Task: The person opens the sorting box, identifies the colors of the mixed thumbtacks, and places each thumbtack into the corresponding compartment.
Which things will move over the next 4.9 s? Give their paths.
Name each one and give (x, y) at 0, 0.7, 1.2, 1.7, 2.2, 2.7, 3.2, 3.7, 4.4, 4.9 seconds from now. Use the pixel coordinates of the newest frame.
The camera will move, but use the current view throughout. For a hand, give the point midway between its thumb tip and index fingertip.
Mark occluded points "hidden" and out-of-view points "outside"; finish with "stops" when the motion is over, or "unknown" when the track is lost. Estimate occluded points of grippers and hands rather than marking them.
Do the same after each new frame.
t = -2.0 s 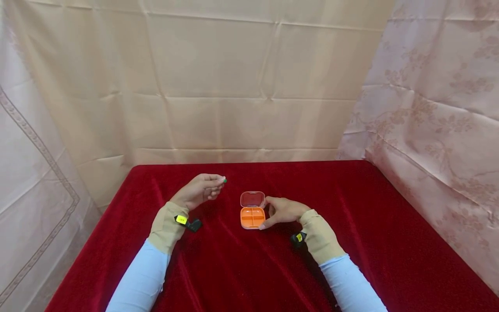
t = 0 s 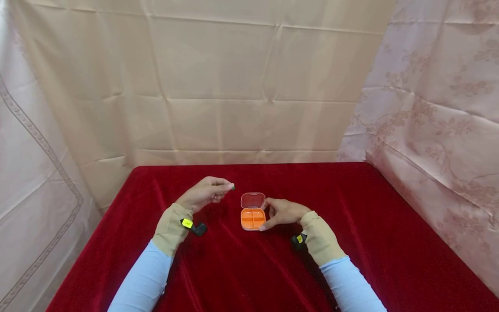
green thumbtack: (233, 188) (240, 194) (242, 198) (245, 201) (248, 205) (251, 209) (253, 212) (254, 215) stops
left hand: (234, 188) (240, 195) (243, 197) (246, 200) (249, 203) (253, 207) (254, 210) (255, 214) (256, 215) (258, 217)

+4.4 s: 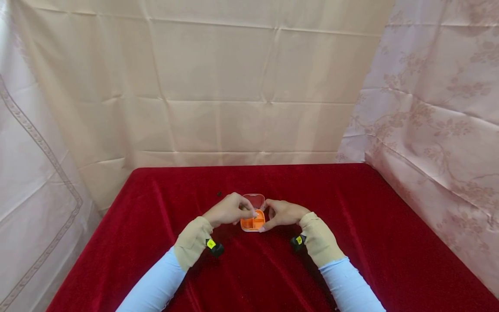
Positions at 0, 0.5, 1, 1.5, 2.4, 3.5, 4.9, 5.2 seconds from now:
left hand: (255, 216) (257, 218) (258, 219) (258, 222) (223, 193) (220, 197) stops

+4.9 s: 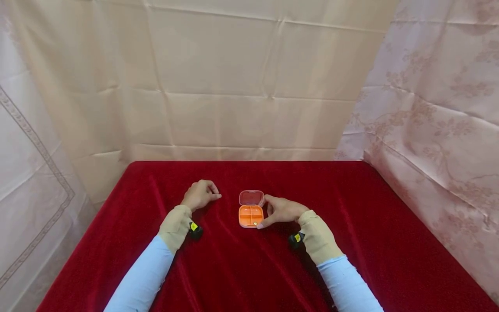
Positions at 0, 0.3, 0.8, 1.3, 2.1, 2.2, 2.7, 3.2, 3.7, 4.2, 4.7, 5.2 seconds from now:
left hand: (219, 195) (219, 195) (220, 196) (221, 194) (225, 189) (225, 187) (220, 179) (220, 183) (220, 184) (221, 185) stops

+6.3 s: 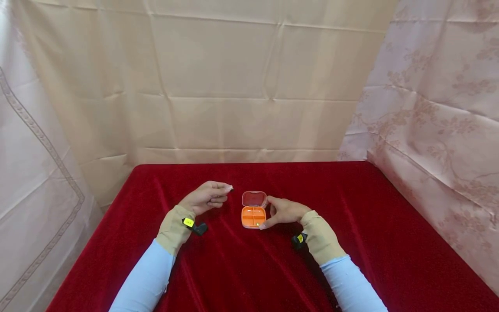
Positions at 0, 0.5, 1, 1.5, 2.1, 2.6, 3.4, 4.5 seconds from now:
black thumbtack: (232, 189) (233, 191) (236, 195) (236, 197) (238, 200) (240, 201) (240, 201) (244, 207)
left hand: (232, 191) (233, 193) (235, 196) (236, 198) (239, 201) (239, 202) (241, 201) (245, 206)

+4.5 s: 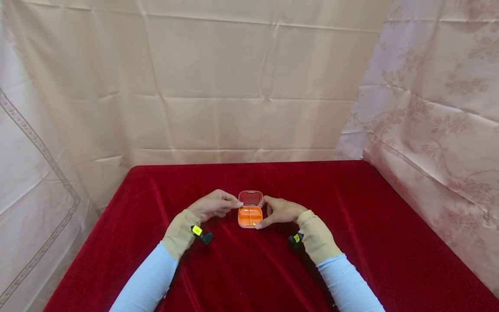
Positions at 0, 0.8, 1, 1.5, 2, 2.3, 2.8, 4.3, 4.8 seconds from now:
black thumbtack: (241, 207) (242, 212) (242, 213) (242, 217) (243, 219) stops
left hand: (242, 207) (244, 212) (244, 213) (244, 215) (245, 216) (245, 218) (229, 195) (218, 193) (216, 197)

